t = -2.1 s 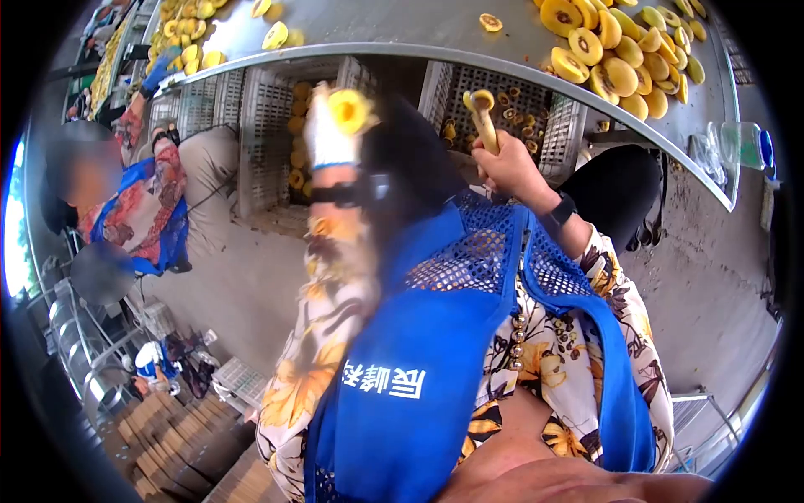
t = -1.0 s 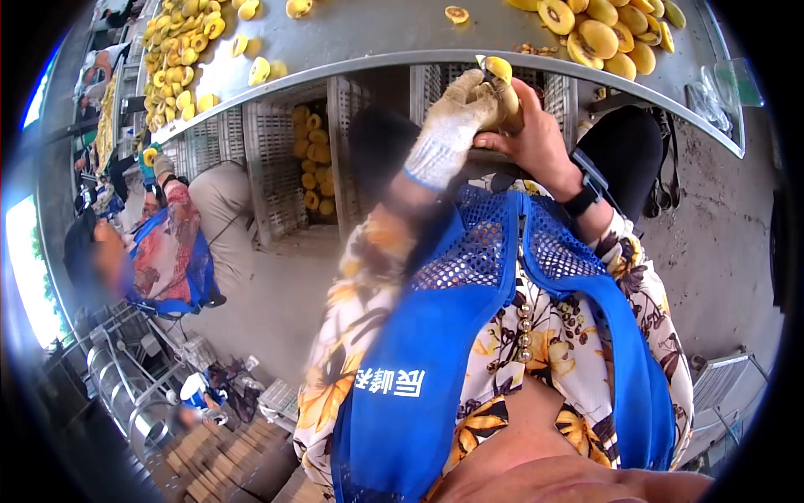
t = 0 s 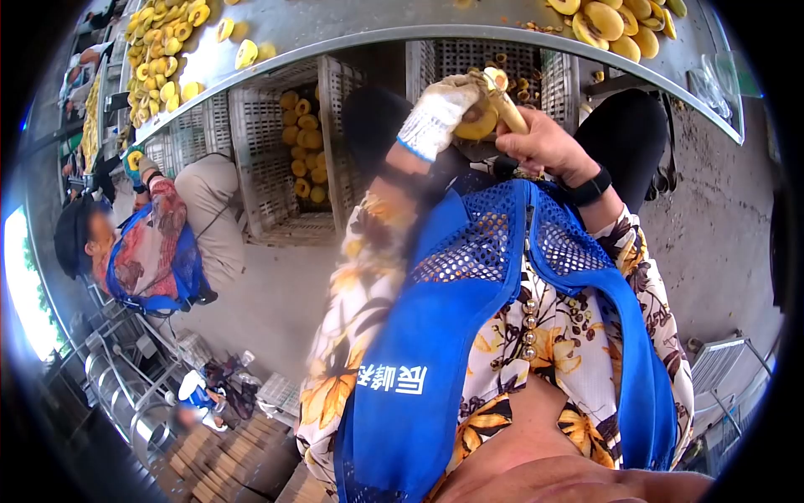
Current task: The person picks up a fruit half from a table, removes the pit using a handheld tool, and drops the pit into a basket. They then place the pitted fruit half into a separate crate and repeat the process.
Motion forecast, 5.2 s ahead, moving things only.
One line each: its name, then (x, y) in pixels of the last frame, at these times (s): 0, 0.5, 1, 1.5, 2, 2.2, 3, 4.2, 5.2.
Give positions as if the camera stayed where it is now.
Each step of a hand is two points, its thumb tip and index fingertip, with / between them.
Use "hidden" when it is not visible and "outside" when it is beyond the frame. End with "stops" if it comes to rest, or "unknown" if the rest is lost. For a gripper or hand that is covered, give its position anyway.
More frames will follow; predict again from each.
wooden-handled pitting tool: (506, 108) (516, 73) (493, 92) (483, 107) (486, 103) (486, 101) (480, 104) (472, 102) (462, 104)
yellow peach half: (475, 117) (486, 96) (472, 78) (465, 81) (477, 72) (468, 75) (465, 76) stops
left hand: (485, 104)/(485, 95) (461, 50)/(496, 72) (450, 46)/(463, 55) (459, 53)/(464, 60) (470, 41)/(474, 47) (440, 35)/(464, 56) (455, 42)/(466, 52) (449, 37)/(462, 55) (447, 42)/(460, 60)
right hand: (497, 140)/(504, 137) (501, 90)/(503, 80) (490, 116)/(506, 108) (489, 130)/(495, 120) (486, 125)/(489, 119) (484, 126)/(483, 123) (475, 133)/(471, 129) (468, 135)/(462, 129) (459, 136)/(450, 129)

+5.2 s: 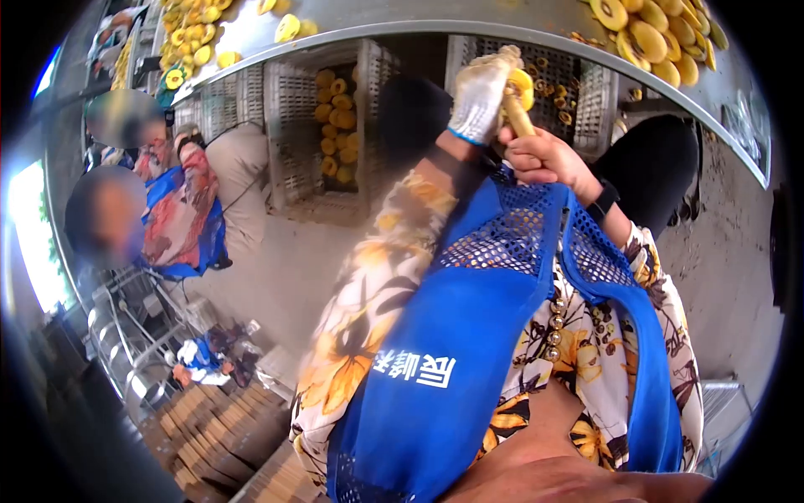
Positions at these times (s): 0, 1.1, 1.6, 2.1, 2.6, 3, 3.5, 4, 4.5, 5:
wooden-handled pitting tool: (516, 116) (528, 116) (515, 125) (554, 118) (560, 114) (547, 116) (572, 104) (615, 118) (612, 75) (620, 41)
white plastic crate of peach halves: (327, 132) (322, 131) (346, 153) (339, 141) (345, 139) (347, 136) (365, 102) stops
yellow peach half: hidden hidden hidden hidden hidden hidden hidden outside outside (587, 28)
left hand: (508, 50)/(518, 70) (366, 166)/(365, 167) (409, 189)/(401, 198) (394, 204)/(386, 207) (394, 192)/(387, 199) (398, 190)/(391, 198) (404, 114)/(394, 115) outside outside (586, 17)/(566, 4)
right hand: (510, 146)/(501, 137) (517, 135)/(521, 136) (505, 148)/(507, 146) (541, 139)/(542, 139) (548, 134)/(549, 134) (537, 140)/(538, 134) (557, 125)/(563, 114) (597, 123)/(601, 116) (598, 85)/(605, 80) (603, 47)/(605, 42)

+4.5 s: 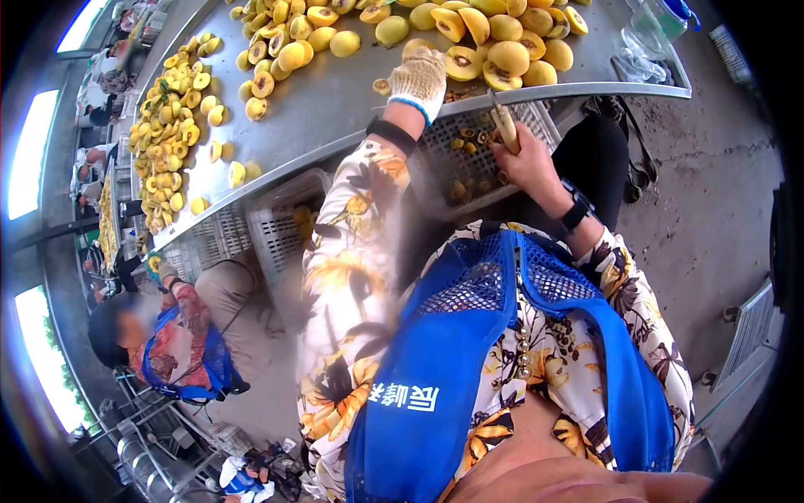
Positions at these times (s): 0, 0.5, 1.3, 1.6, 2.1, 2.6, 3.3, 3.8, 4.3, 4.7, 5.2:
wooden-handled pitting tool: (505, 126) (498, 89) (469, 146) (464, 159) (459, 166) (459, 170) (485, 158) (479, 162) (447, 145) (462, 138) (463, 154)
yellow peach half: (427, 73) (462, 98) (453, 126) (452, 140) (450, 143) (461, 142) hidden hidden hidden hidden hidden
yellow peach half: (417, 50) (423, 60) (423, 60) (423, 60) (423, 60) (423, 60) (423, 60) (410, 46) (403, 122) (444, 120) (443, 133)
left hand: (437, 66)/(432, 62) (455, 88)/(436, 83) (440, 122)/(439, 109) (433, 115)/(445, 114) (428, 115)/(442, 121) (440, 113)/(451, 120) (307, 182)/(300, 187) (427, 57)/(426, 47) (363, 100)/(392, 95) (423, 102)/(436, 101) (421, 105)/(444, 119)
right hand: (494, 145)/(502, 135) (483, 107)/(487, 97) (467, 169)/(482, 159) (466, 180)/(476, 171) (459, 185)/(458, 175) (454, 200)/(451, 192) (478, 179)/(488, 177) (476, 182)/(482, 174) (452, 166)/(460, 153) (465, 164)/(474, 152) (463, 178)/(466, 174)

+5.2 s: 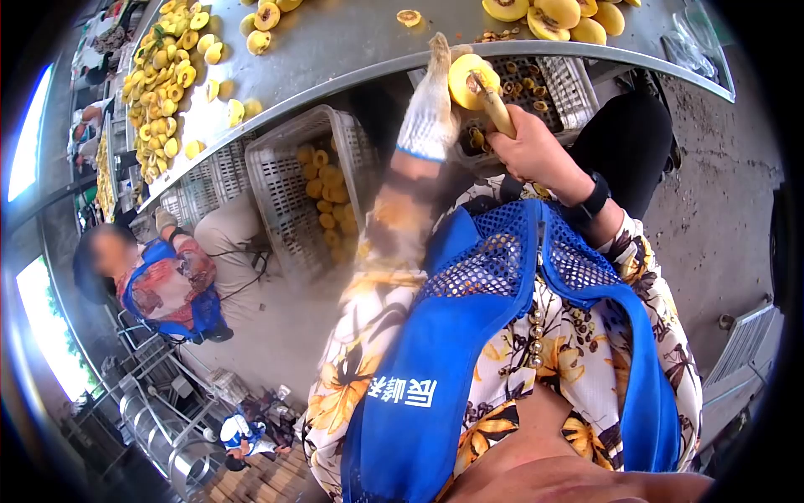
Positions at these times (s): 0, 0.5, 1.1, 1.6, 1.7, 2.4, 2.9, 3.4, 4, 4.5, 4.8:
wooden-handled pitting tool: (494, 107) (483, 126) (482, 125) (520, 119) (532, 118) (540, 38) (495, 96) (495, 113) (491, 122) (490, 126) (485, 131)
yellow peach half: (472, 80) (476, 96) (355, 140) hidden hidden hidden hidden hidden hidden hidden hidden
yellow peach half: (505, 6) (505, 6) (505, 6) (505, 6) (505, 6) (491, 53) (472, 77) (468, 86) (481, 84) (487, 89) (480, 93)
left hand: (450, 44)/(475, 64) (459, 50)/(484, 74) (318, 122)/(349, 121) outside outside (455, 41)/(470, 26) (433, 46)/(456, 47) (445, 36)/(480, 60) (469, 58)/(475, 62) (475, 62)/(479, 66) (460, 59)/(481, 72)
right hand: (492, 134)/(494, 130) (481, 151)/(481, 146) (482, 154)/(478, 154) (509, 140)/(515, 135) (520, 140)/(523, 134) (512, 53)/(505, 52) (492, 120)/(509, 114) (495, 136)/(499, 130) (484, 148)/(483, 141) (485, 154)/(482, 146) (476, 165)/(473, 155)

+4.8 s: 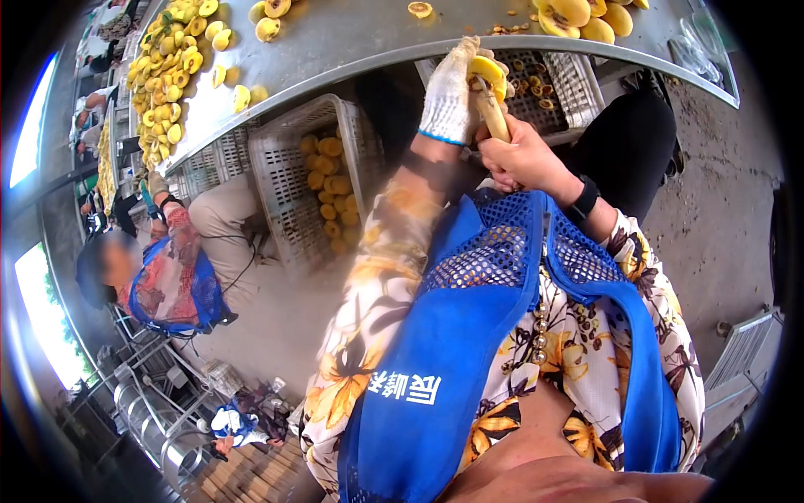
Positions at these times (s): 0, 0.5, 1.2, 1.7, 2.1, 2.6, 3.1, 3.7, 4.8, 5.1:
wooden-handled pitting tool: (492, 113) (492, 114) (495, 108) (540, 102) (585, 108) (519, 88) (509, 114) (504, 119) (505, 133) (506, 128)
yellow peach half: (487, 78) (497, 81) (447, 89) hidden hidden hidden hidden hidden hidden hidden
yellow peach half: hidden hidden (556, 21) (556, 21) (574, 2) (496, 63) (496, 89) (499, 89) (507, 99) (508, 96)
left hand: (469, 41)/(490, 56) (490, 50)/(495, 62) (416, 59)/(438, 67) outside (580, 1)/outside (469, 25)/(490, 30) (496, 48)/(516, 65) (488, 44)/(511, 61) (506, 69)/(506, 71) (486, 58)/(503, 70)
right hand: (483, 147)/(480, 137) (483, 149)/(480, 138) (489, 145)/(482, 137) (526, 123)/(528, 126) (565, 123)/(564, 121) (520, 111)/(532, 104) (519, 138)/(526, 129) (497, 147)/(498, 141) (500, 163)/(495, 152) (501, 166)/(496, 155)

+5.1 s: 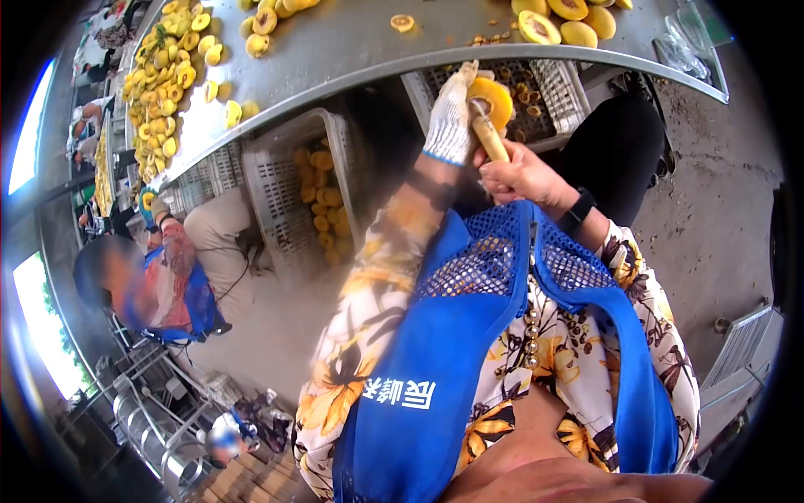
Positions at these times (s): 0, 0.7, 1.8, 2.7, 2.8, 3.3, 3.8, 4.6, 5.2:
wooden-handled pitting tool: (487, 136) (499, 133) (465, 97) (514, 101) (514, 102) (493, 117) (487, 127) (485, 125) (486, 120)
yellow peach half: hidden outside (423, 83) (447, 100) (449, 101) (460, 97) (465, 107) (468, 107) (474, 104)
left hand: (467, 67)/(484, 79) (289, 102)/(285, 107) (381, 51)/(415, 52) (395, 54)/(440, 59) (406, 55)/(451, 65) (429, 59)/(455, 70) (453, 74)/(460, 77) (450, 71)/(463, 73) (455, 75)/(463, 75)
right hand: (483, 174)/(479, 163) (511, 149)/(507, 129) (461, 120)/(481, 104) (508, 136)/(505, 129) (517, 124)/(521, 118) (494, 140)/(506, 130) (495, 153)/(504, 142) stops

